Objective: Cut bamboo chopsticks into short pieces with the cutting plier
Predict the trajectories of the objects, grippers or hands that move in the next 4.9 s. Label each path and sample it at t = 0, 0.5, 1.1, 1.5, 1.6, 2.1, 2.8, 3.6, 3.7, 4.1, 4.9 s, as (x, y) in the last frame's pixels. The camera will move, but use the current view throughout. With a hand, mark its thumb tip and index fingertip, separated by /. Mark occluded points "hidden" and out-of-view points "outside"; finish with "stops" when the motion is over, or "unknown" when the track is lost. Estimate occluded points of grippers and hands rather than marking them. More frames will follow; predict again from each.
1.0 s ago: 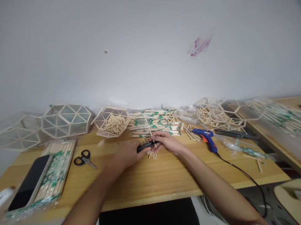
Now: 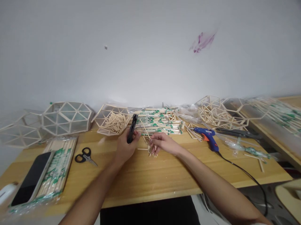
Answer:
black cutting plier: (133, 128) (134, 129) (124, 127) (122, 125) (122, 125) (115, 126) (115, 127) (121, 126) (126, 127) (123, 126) (138, 130)
bamboo chopstick: (145, 130) (146, 127) (141, 140) (143, 129) (144, 129) hidden hidden hidden hidden hidden hidden
bamboo chopstick: hidden hidden hidden hidden hidden (143, 134) (141, 133) (142, 134) (143, 134) (143, 134) (157, 130)
left hand: (139, 134)/(136, 135) (139, 135)/(136, 135) (133, 130)/(128, 127) (130, 129)/(127, 127) (130, 129)/(128, 127) (125, 127)/(122, 126) (124, 127)/(122, 127) (130, 129)/(128, 127) (133, 130)/(131, 128) (131, 129)/(130, 129) (136, 135)/(135, 128)
right hand: (148, 142)/(150, 144) (148, 138)/(149, 142) (145, 148)/(147, 147) (151, 133)/(152, 131) (152, 132)/(153, 130) (153, 136)/(154, 136) (150, 137)/(151, 136) (151, 136)/(150, 135) (150, 137)/(148, 134) (150, 137)/(147, 136) (160, 130)/(153, 133)

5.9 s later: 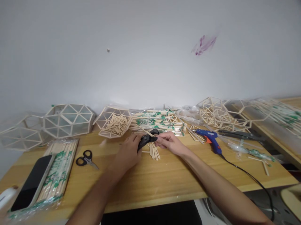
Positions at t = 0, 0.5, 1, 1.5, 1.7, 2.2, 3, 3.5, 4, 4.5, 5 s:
black cutting plier: (147, 139) (148, 141) (149, 141) (148, 142) (147, 138) (142, 134) (146, 136) (146, 137) (146, 138) stops
left hand: (138, 147)/(146, 136) (144, 145)/(145, 141) (144, 146)/(144, 143) (142, 146)/(144, 142) (142, 144)/(144, 138) (144, 138)/(139, 140) (146, 140)/(144, 140) (147, 140)/(141, 144) (147, 141)/(140, 144) (146, 141)/(141, 144) (146, 143)/(142, 142)
right hand: (156, 138)/(158, 147) (158, 140)/(158, 148) (159, 140)/(156, 149) (158, 141)/(156, 149) (157, 139)/(157, 145) (158, 137)/(157, 138) (152, 137)/(153, 139) (152, 137)/(152, 139) (151, 138)/(153, 141) (153, 138)/(155, 143) (155, 140)/(154, 146)

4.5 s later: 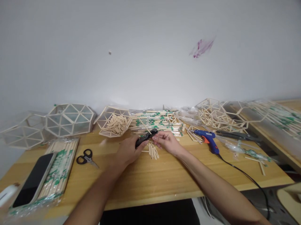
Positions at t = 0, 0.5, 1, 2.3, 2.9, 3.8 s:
black cutting plier: (146, 137) (145, 139) (146, 139) (148, 145) (136, 133) (143, 134)
bamboo chopstick: (148, 130) (147, 131) (148, 131) (153, 131) (145, 139) (152, 136)
left hand: (145, 141)/(140, 144) (145, 142)/(142, 142) (145, 143)/(141, 145) (149, 146)/(140, 150) (144, 138)/(141, 142) (137, 141)/(138, 138)
right hand: (152, 137)/(154, 142) (153, 139)/(153, 145) (154, 139)/(153, 145) (153, 137)/(154, 139) (147, 145)/(149, 148) (153, 138)/(154, 135)

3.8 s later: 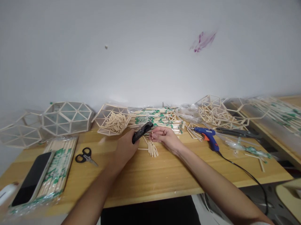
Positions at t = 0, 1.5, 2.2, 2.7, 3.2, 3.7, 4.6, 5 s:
black cutting plier: (142, 132) (145, 133) (145, 134) (146, 133) (146, 134) (137, 132) (140, 133) (130, 128)
left hand: (136, 139)/(137, 136) (134, 141)/(137, 133) (133, 143)/(139, 135) (133, 143)/(139, 134) (134, 144)/(139, 136) (139, 136)/(140, 135) (140, 138)/(141, 131) (136, 132)/(135, 130)
right hand: (152, 136)/(153, 133) (152, 135)/(152, 134) (152, 137)/(153, 136) (152, 136)/(153, 136) (152, 136)/(153, 137) (149, 138)/(150, 139) (146, 144)/(148, 146) (149, 139)/(150, 143)

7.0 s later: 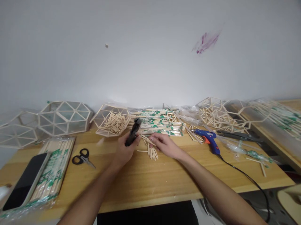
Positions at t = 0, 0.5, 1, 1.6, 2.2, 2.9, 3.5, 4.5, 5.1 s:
black cutting plier: (133, 132) (134, 131) (139, 131) (145, 138) (144, 138) (145, 139) (145, 139) (142, 136) (145, 138)
bamboo chopstick: (147, 139) (146, 137) (153, 128) (149, 132) (148, 132) (148, 133) (148, 134) (152, 130) (149, 133)
left hand: (139, 136)/(138, 138) (140, 135)/(138, 138) (140, 136)/(139, 131) (143, 143)/(144, 135) (141, 145)/(144, 134) (142, 145)/(144, 140) (141, 145)/(143, 142) (143, 140)/(140, 141) (145, 143)/(141, 143)
right hand: (149, 137)/(150, 145) (148, 140)/(150, 145) (157, 132)/(154, 136) (153, 137)/(156, 145) (152, 137)/(153, 143) (153, 138)/(154, 145) (153, 139)/(151, 146) (155, 132)/(152, 133) (150, 139)/(154, 141)

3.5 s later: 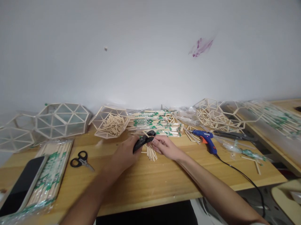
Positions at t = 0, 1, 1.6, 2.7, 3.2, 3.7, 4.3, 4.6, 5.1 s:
black cutting plier: (143, 141) (141, 137) (144, 139) (144, 141) (144, 140) (144, 143) (146, 149) (146, 145) (139, 135)
bamboo chopstick: (147, 136) (150, 131) (148, 134) (148, 134) (148, 134) (151, 139) (153, 142) (154, 138) (149, 144)
left hand: (140, 146)/(142, 143) (142, 141)/(138, 142) (144, 144)/(140, 144) (144, 145)/(140, 145) (144, 144)/(139, 145) (146, 146)/(142, 147) (149, 151)/(142, 153) (146, 147)/(139, 151) (141, 139)/(139, 143)
right hand: (151, 140)/(150, 147) (153, 133)/(151, 134) (149, 140)/(152, 142) (152, 140)/(153, 145) (150, 139)/(152, 144) (153, 137)/(150, 136) (150, 141)/(152, 141) (152, 136)/(153, 137) (146, 145)/(150, 146)

